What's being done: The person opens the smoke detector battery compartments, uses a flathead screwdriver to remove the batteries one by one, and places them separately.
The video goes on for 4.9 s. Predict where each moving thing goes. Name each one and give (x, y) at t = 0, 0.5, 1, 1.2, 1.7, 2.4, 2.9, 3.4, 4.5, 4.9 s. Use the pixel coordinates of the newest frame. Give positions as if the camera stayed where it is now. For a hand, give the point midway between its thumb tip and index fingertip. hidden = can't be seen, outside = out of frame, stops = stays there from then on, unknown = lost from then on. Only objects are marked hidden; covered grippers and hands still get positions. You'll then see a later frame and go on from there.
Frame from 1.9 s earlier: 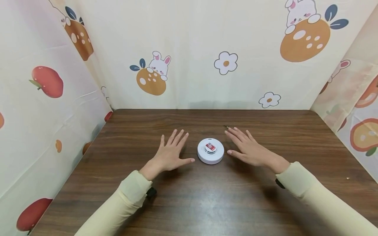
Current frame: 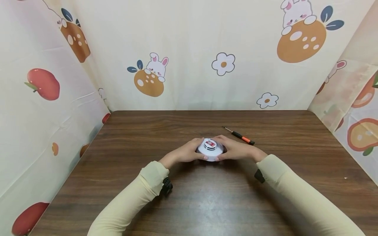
left hand: (207, 148) (205, 146) (203, 144) (201, 144) (198, 146) (198, 148) (198, 150) stops
right hand: (212, 151) (216, 146) (218, 144) (218, 143) (218, 143) (218, 142) (217, 144) (215, 148) stops

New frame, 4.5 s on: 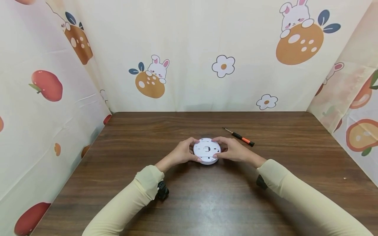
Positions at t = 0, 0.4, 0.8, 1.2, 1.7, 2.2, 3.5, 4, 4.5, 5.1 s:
white cover plate: (207, 149) (207, 149) (207, 149) (207, 149) (207, 149) (207, 148) (213, 125) (226, 119) (229, 121) (229, 123)
right hand: (213, 149) (214, 148) (213, 147) (213, 149) (214, 147) (214, 144) (223, 123) (235, 118) (240, 120) (239, 122)

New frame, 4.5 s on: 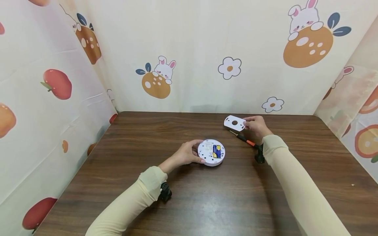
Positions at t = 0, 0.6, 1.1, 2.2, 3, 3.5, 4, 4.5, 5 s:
black and orange screwdriver: (244, 139) (244, 139) (244, 139) (244, 139) (245, 140) (240, 138) (239, 144) (238, 143) (233, 143)
blue and yellow battery: (219, 151) (219, 151) (219, 151) (219, 151) (218, 148) (215, 146) stops
left hand: (204, 152) (204, 152) (204, 152) (204, 152) (201, 153) (201, 145) (206, 150) stops
right hand: (245, 122) (244, 125) (243, 125) (244, 126) (240, 138) (236, 138) (236, 147) (238, 148) (234, 146)

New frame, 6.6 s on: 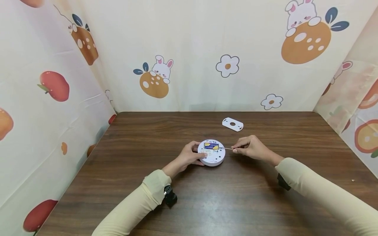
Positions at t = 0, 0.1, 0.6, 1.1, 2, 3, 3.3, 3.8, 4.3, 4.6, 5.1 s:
blue and yellow battery: (211, 144) (211, 144) (211, 144) (211, 144) (215, 145) (218, 151) (217, 153) (215, 155) stops

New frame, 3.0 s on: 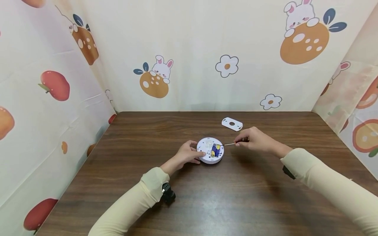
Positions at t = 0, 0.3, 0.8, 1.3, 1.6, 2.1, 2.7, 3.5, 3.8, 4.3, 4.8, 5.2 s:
black and orange screwdriver: (240, 142) (239, 143) (236, 143) (237, 146) (239, 149) (239, 152) (240, 153) (239, 153) (239, 151) (243, 145) (241, 140) (241, 139)
right hand: (236, 145) (236, 146) (238, 147) (236, 149) (236, 152) (235, 155) (235, 156) (234, 155) (235, 154) (238, 146) (238, 140) (238, 139)

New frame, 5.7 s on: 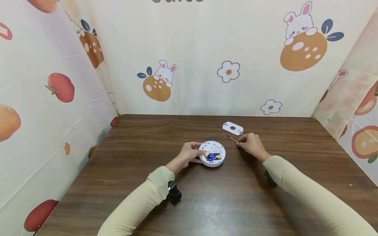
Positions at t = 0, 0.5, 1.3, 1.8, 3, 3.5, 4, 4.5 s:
blue and yellow battery: (215, 158) (215, 158) (215, 158) (215, 158) (217, 147) (215, 131) (213, 128) (213, 128)
right hand: (239, 144) (239, 142) (226, 145) (218, 158) (222, 147) (219, 132) (216, 128) (217, 128)

